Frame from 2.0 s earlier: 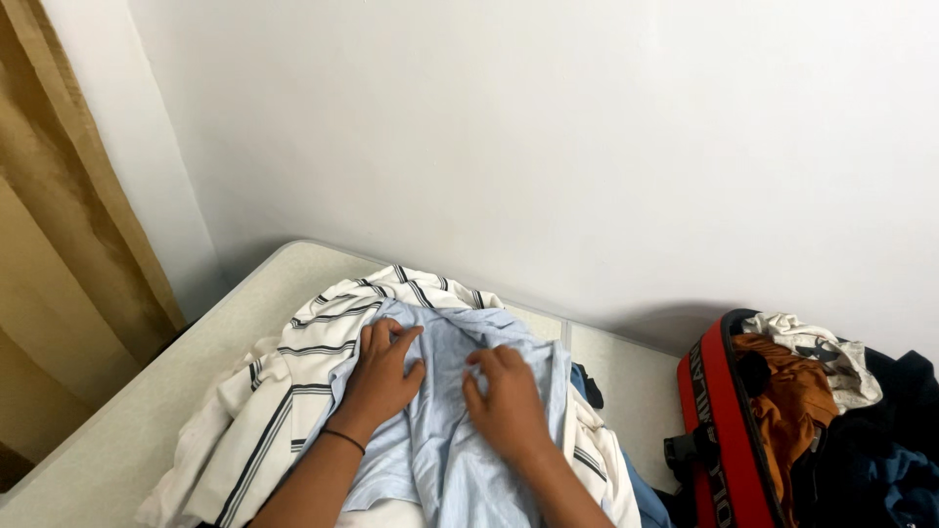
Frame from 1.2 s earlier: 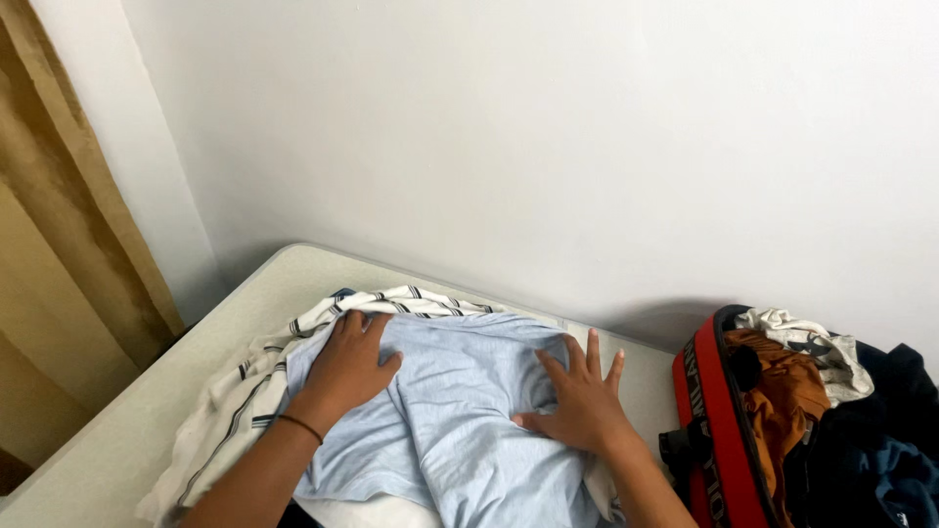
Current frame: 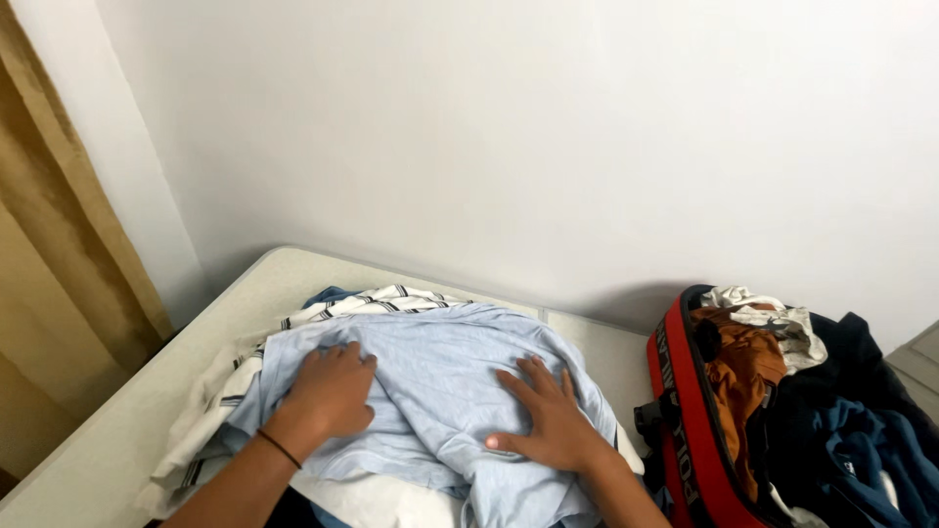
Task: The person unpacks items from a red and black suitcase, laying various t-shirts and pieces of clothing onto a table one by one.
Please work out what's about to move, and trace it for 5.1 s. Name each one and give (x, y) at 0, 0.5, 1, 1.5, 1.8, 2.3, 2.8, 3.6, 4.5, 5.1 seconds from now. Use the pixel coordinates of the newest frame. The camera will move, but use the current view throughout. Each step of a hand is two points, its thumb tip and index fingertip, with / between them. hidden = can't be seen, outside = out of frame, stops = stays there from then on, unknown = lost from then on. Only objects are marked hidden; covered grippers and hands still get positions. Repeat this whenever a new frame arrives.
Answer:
light blue shirt: (425, 399) (439, 412) (433, 385) stops
rust orange shirt: (742, 374) (742, 374) (742, 374) (742, 374) (767, 374) (750, 383) (750, 392) (774, 392) (773, 399) (821, 397)
left hand: (372, 412)/(372, 360) (459, 383)/(459, 351) (478, 358)/(474, 356) (735, 407)/(735, 403) (772, 419)/(774, 401) (736, 411)/(736, 406) (777, 378)/(775, 345) (765, 376)/(778, 366) (762, 368)/(779, 350) (788, 423)/(791, 346)
right hand: (490, 444)/(501, 373) (520, 396)/(535, 364) (687, 372)/(692, 352) (796, 434)/(821, 387) (774, 450)/(801, 391) (769, 460)/(786, 407) (784, 426)/(817, 365) (804, 414)/(797, 394) (789, 415)/(784, 399) (870, 392)/(849, 392)

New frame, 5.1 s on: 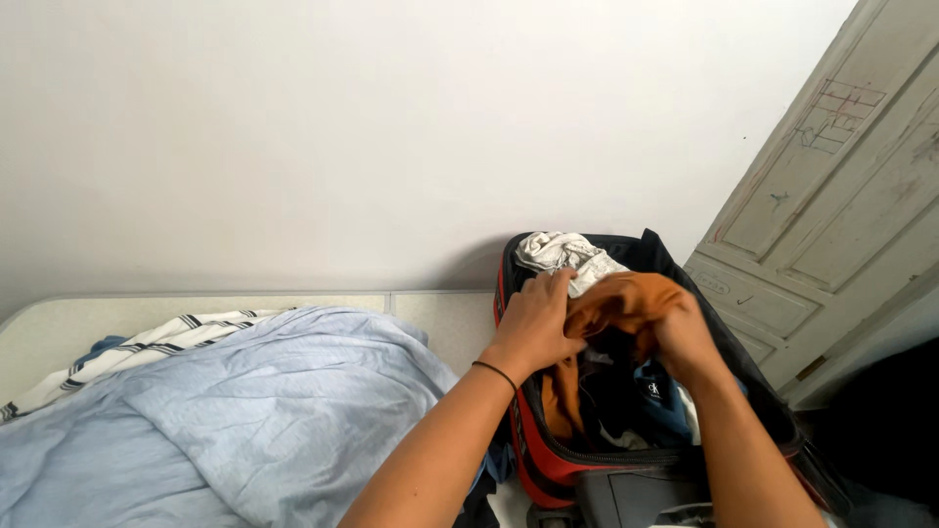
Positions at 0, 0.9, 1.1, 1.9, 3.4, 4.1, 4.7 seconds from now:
rust orange shirt: (609, 311) (504, 290) (444, 327) (203, 368) (236, 440) (229, 454) (224, 431)
white speckled t-shirt: (572, 258) (572, 258) (572, 258) (572, 258) (572, 258) (572, 258) (573, 301)
left hand: (585, 345)/(572, 273) (471, 233)/(446, 211) (408, 305)/(381, 262) (27, 335)/(15, 326) (198, 322)/(171, 280) (333, 361)/(327, 351) (535, 343)/(531, 341)
right hand: (645, 294)/(630, 299) (607, 249)/(595, 268) (572, 265)/(557, 268) (337, 179)/(345, 161) (252, 485)/(269, 415) (460, 325)/(465, 317) (588, 326)/(595, 291)

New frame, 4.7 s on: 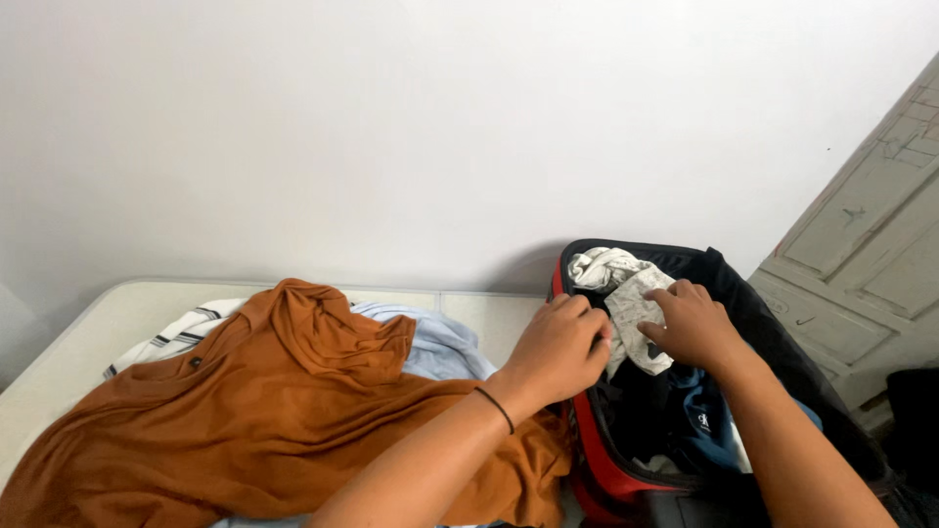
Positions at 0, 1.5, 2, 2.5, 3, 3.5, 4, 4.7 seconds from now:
white speckled t-shirt: (631, 305) (660, 311) (657, 316) (643, 327) (680, 306) (631, 314) (566, 323) (331, 257)
black graphic t-shirt: hidden hidden hidden hidden (629, 344) (578, 341) (564, 377) (423, 365)
left hand: (606, 343)/(600, 341) (621, 308)/(617, 298) (612, 287)/(602, 283) (593, 255)/(611, 258) (637, 182)/(660, 195) (610, 179)/(590, 170) (553, 375)/(526, 253) (359, 285)/(333, 201)
right hand: (644, 331)/(651, 296) (699, 295)/(677, 288) (702, 295)/(661, 286) (651, 329)/(652, 327) (685, 338)/(678, 335) (641, 315)/(628, 283) (602, 334)/(594, 302) (462, 295)/(463, 278)

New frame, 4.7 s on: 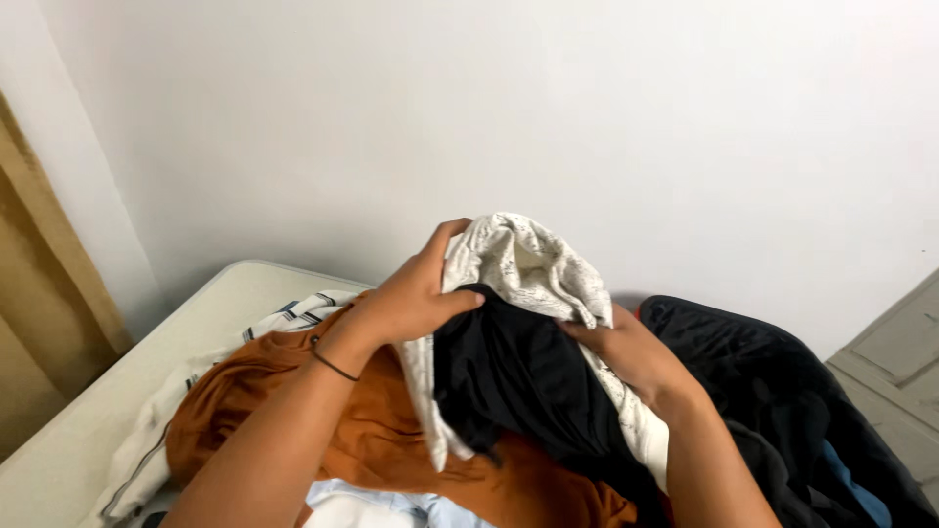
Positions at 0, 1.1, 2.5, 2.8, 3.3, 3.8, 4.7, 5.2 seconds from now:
white speckled t-shirt: (528, 267) (369, 307) stops
black graphic t-shirt: (521, 381) (388, 415) (419, 392) (417, 395) (400, 385) (419, 413) (400, 388) (400, 388)
plain black garment: hidden (751, 427) (751, 427) (751, 427) (751, 427) (751, 427) (751, 427) (771, 463)
left hand: (484, 297)/(473, 221) (373, 390)/(372, 375) (394, 438)/(397, 382) (354, 427)/(381, 361) (383, 466)/(380, 419) (414, 396)/(381, 402) (687, 433)/(659, 431) outside/(702, 485)
right hand: (565, 324)/(562, 309) (438, 438)/(432, 418) (439, 427)/(458, 372) (468, 423)/(473, 339) (423, 426)/(421, 407) (458, 463)/(455, 404) (741, 412)/(745, 391) (738, 444)/(749, 406)

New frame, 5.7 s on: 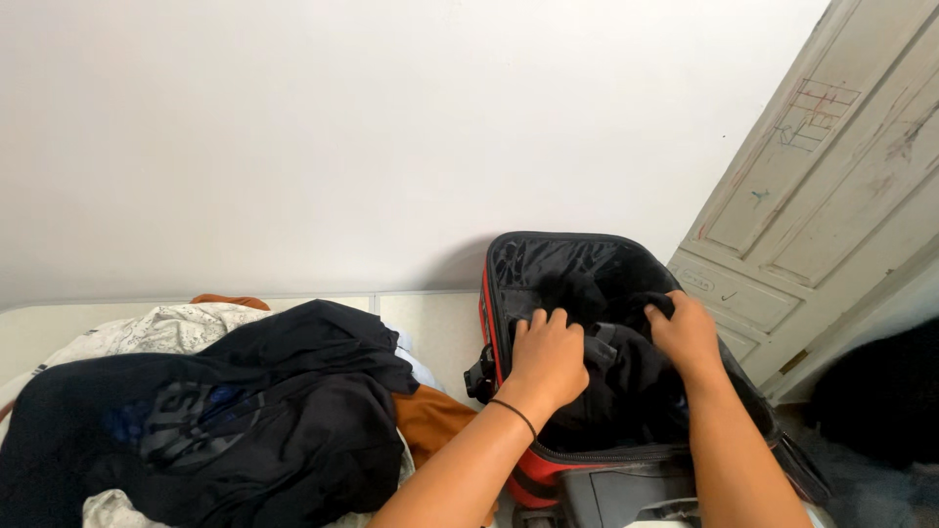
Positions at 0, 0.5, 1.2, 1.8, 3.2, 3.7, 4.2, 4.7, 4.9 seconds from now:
plain black garment: (624, 367) (627, 359) (620, 335) (597, 354) (567, 313) (450, 272) (352, 328) (212, 340) (169, 402)
left hand: (571, 359)/(572, 345) (620, 407)/(604, 361) (634, 399)/(600, 324) (588, 316)/(565, 315) (503, 242)/(522, 288) (404, 200)/(407, 239) (378, 327)/(335, 273) (177, 259)/(227, 266) (58, 277)/(142, 290)
right hand: (647, 306)/(661, 302) (645, 294)/(648, 291) (664, 292)/(642, 264) (626, 373)/(616, 346) (634, 309)/(615, 293) (587, 234)/(588, 226) (489, 282)/(497, 258) (416, 247)/(420, 251) (325, 256)/(348, 254)

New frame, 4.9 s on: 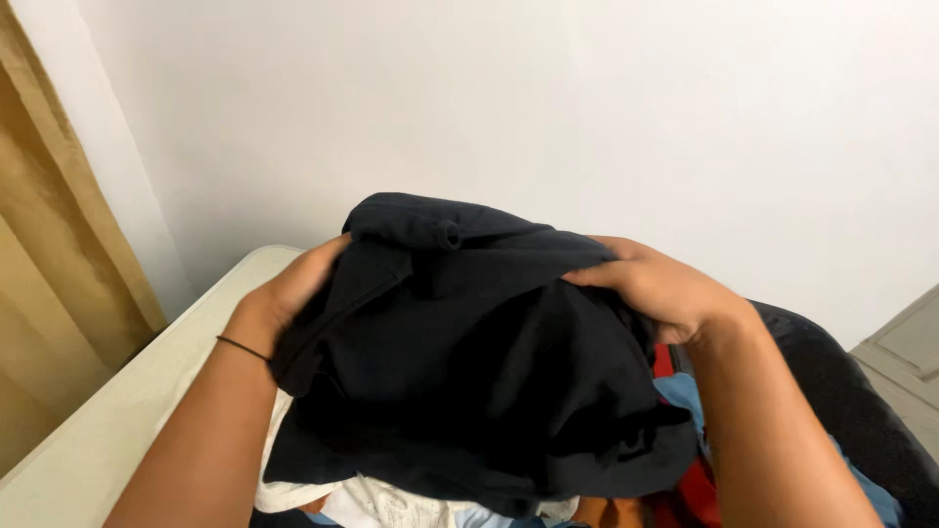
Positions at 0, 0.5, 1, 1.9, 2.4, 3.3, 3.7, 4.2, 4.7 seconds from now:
plain black garment: (484, 352) (426, 389) (427, 395) (443, 391) (442, 397) (449, 391) (455, 403) (444, 406) (412, 385)
left hand: (358, 236)/(390, 259) (354, 254)/(341, 258) (355, 306)/(368, 288) (430, 450)/(433, 428) (424, 454)/(406, 455) (422, 260)/(419, 251) (456, 322)/(445, 291) (453, 333)/(439, 312) (631, 379)/(624, 373)
right hand: (567, 270)/(567, 273) (475, 372)/(492, 285) (521, 369)/(552, 369) (564, 377)/(571, 370) (547, 359)/(558, 369) (581, 351)/(607, 340) (518, 344)/(530, 321) (485, 413)/(484, 366) (739, 394)/(735, 362)

